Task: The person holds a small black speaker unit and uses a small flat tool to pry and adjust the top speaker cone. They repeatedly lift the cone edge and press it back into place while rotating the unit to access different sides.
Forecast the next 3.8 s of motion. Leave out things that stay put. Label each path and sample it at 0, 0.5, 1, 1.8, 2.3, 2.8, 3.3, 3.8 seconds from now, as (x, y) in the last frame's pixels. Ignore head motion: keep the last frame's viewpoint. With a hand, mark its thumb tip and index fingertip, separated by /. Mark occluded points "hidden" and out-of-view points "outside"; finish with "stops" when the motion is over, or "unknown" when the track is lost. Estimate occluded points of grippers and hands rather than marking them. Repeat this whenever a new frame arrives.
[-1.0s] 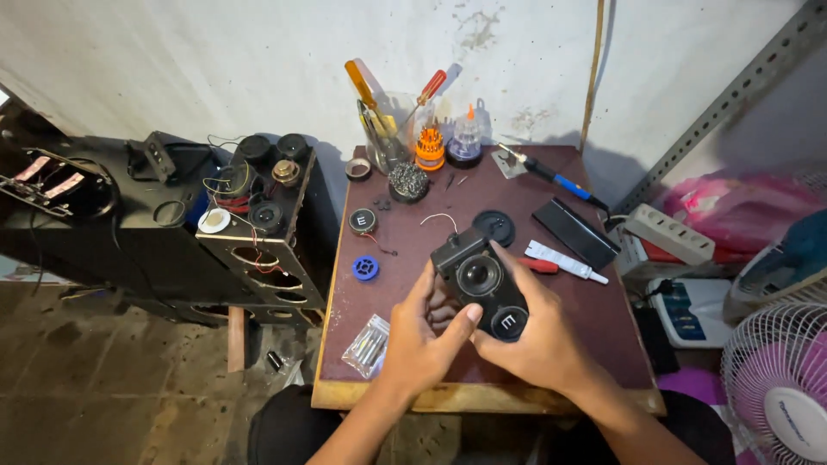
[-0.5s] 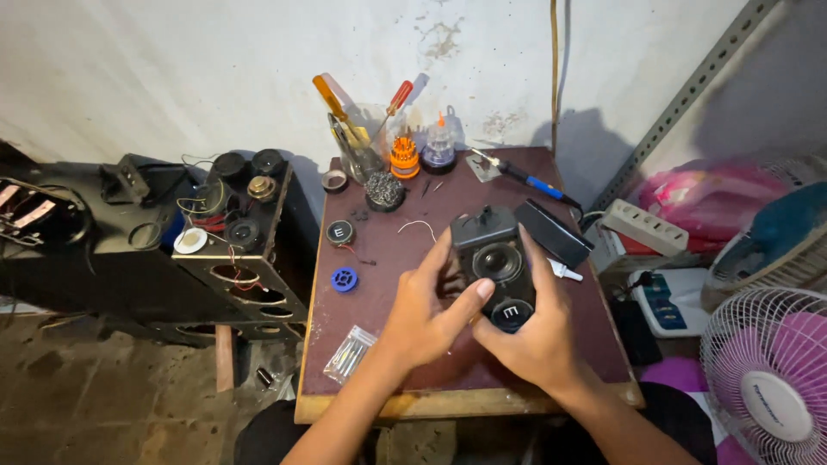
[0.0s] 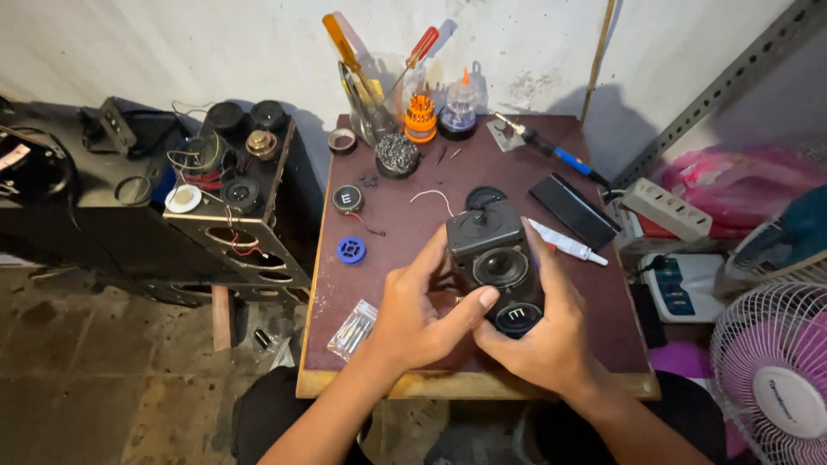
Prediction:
small black speaker unit: (499, 269) (503, 262) (474, 243) (467, 245) (469, 245) (468, 244) (462, 246) (434, 231)
left hand: (489, 289)/(481, 225) (497, 296)/(478, 214) (458, 256)/(448, 215) (448, 261)/(436, 226) (452, 260)/(438, 218) (453, 259)/(441, 219) (450, 258)/(436, 218) (432, 264)/(407, 199)
right hand: (477, 310)/(529, 227) (482, 308)/(514, 230) (489, 323)/(523, 225) (480, 311)/(519, 239) (481, 311)/(517, 238) (480, 313)/(515, 237) (479, 339)/(508, 239) (506, 304)/(506, 266)

